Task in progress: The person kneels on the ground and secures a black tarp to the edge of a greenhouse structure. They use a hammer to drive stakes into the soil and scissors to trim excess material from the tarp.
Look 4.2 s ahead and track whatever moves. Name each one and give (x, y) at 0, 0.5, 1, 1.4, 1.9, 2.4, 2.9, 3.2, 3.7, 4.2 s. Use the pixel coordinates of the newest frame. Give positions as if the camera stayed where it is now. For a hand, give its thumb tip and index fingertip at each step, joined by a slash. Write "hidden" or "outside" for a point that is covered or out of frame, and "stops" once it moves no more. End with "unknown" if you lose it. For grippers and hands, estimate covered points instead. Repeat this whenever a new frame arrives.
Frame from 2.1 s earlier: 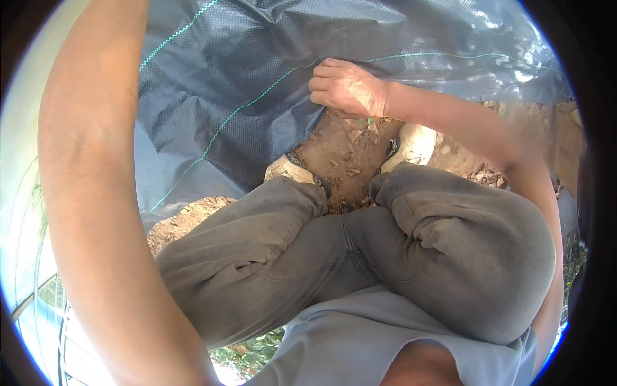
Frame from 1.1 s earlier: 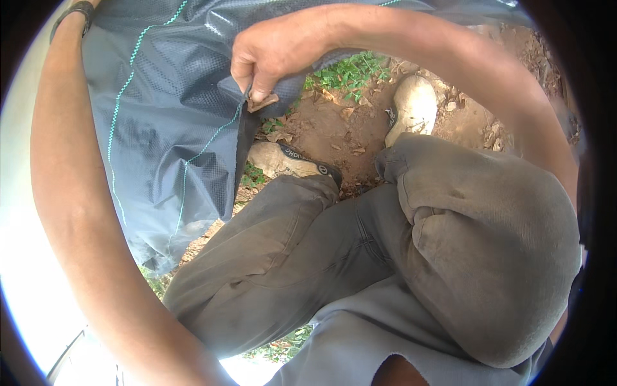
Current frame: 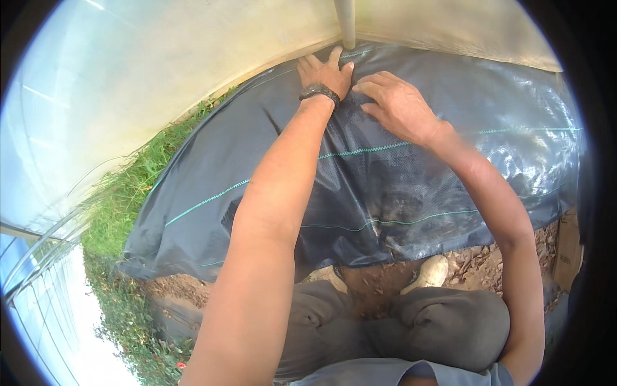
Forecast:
black tarp with green stripes: (362, 159) (364, 157) (366, 157) (356, 158) (368, 157) (372, 150) (375, 152) (362, 152) (333, 181) (331, 179)
green-handled scissors: (515, 271) (515, 271) (515, 271) (515, 271) (515, 271) (515, 271) (514, 269) (517, 264) (507, 285) (495, 261)
left hand: (353, 64)/(338, 46) (352, 67)/(330, 47) (341, 75)/(329, 54) (339, 75)/(332, 52) (342, 74)/(334, 54) (314, 66)/(312, 48) (313, 64)/(311, 46) (309, 67)/(306, 49) (320, 59)/(315, 42) (326, 65)/(321, 49)
right hand: (369, 113)/(361, 89) (362, 84)/(357, 54) (359, 85)/(358, 57) (359, 86)/(359, 57) (423, 128)/(420, 103) (507, 284)/(510, 279) (513, 268)/(523, 266) (509, 264)/(521, 262) (518, 282)/(518, 282) (503, 266)/(506, 260)

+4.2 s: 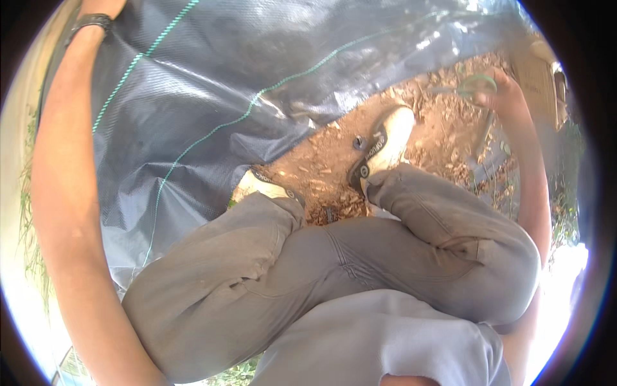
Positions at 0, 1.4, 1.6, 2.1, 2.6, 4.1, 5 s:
black tarp with green stripes: (198, 82) (191, 47) (193, 46) (194, 46) (189, 54) stops

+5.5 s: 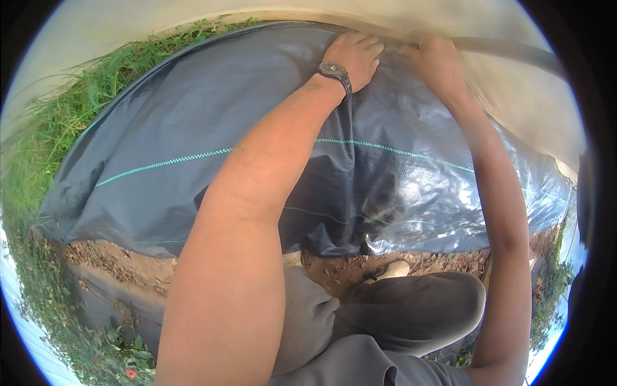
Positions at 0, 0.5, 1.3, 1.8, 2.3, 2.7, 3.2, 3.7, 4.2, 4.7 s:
green-handled scissors: (405, 43) (395, 46) (404, 42) (432, 66) (423, 60) (414, 58) (423, 62) (430, 59) (425, 60) (422, 56)
left hand: (377, 60)/(380, 43) (374, 58)/(383, 45) (380, 59)/(382, 43) (388, 67)/(393, 46) (385, 75)/(394, 59) (384, 75)/(395, 60) (384, 75)/(394, 59) (384, 75)/(395, 59) (387, 75)/(399, 61) unknown
right hand: (403, 45)/(407, 42) (400, 48)/(402, 46) (405, 38)/(408, 34) (436, 68)/(438, 64) (419, 60)/(422, 55) (411, 59)/(414, 54) (421, 65)/(425, 53) (421, 63)/(423, 61) (422, 69)/(420, 60) (419, 66)/(429, 72)

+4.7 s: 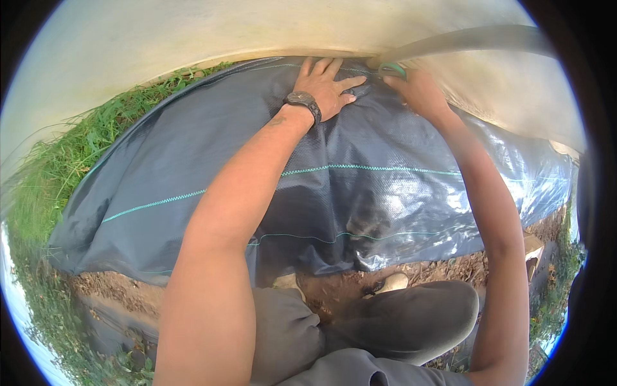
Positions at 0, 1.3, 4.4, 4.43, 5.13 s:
green-handled scissors: (389, 70) (372, 71) (413, 263) stops
black plastic stake: hidden hidden (421, 154) (416, 139) (388, 78)
right hand: (386, 82)/(398, 85) (373, 82)/(387, 80) (430, 172)/(427, 160) (427, 158)/(423, 146) (391, 79)/(387, 71)

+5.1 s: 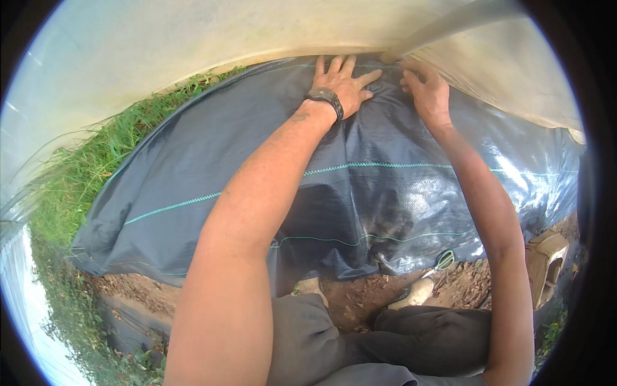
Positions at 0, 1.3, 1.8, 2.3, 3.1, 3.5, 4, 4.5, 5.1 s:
black tarp with green stripes: (345, 171) (346, 171) (368, 168) (378, 168) (357, 168) stops
claw hammer: (486, 299) (486, 299) (486, 299) (486, 299) (486, 299) (483, 290) (510, 292) (498, 182) (433, 88)
black plastic stake: (403, 70) (368, 87) (351, 70) (352, 66) (349, 61) (347, 63) (356, 65) (372, 67) (374, 68)
left hand: (372, 91)/(380, 71) (365, 91)/(367, 72) (362, 66)/(360, 63) (354, 67)/(351, 55) (357, 66)/(352, 63) (356, 66)/(351, 62) (366, 71)/(359, 66) (377, 73)/(372, 69) (378, 75)/(371, 70)
right hand: (406, 71)/(402, 64) (376, 77)/(378, 67) (366, 72)/(367, 56) (375, 74)/(370, 63) (493, 264)/(501, 259) (466, 311)/(473, 310) (489, 301)/(481, 307) (501, 221)/(489, 216) (464, 122)/(474, 129)

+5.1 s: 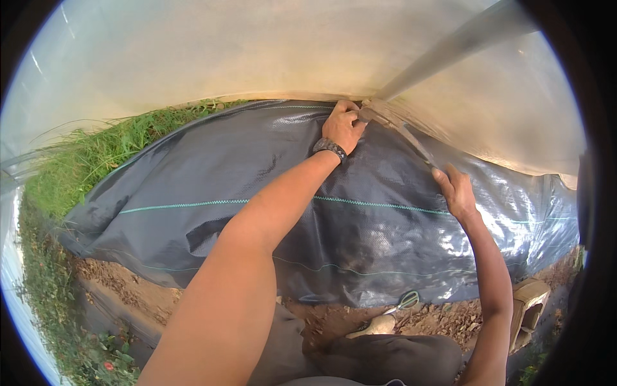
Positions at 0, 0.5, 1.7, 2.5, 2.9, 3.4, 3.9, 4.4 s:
left hand: (364, 123)/(359, 117) (367, 123)/(360, 120) (370, 120)/(364, 114) (369, 120)/(363, 114) (369, 124)/(364, 112) (353, 110)/(361, 107) stops
right hand: (435, 171)/(448, 178) (436, 164)/(450, 171) (434, 162)/(449, 167) stops

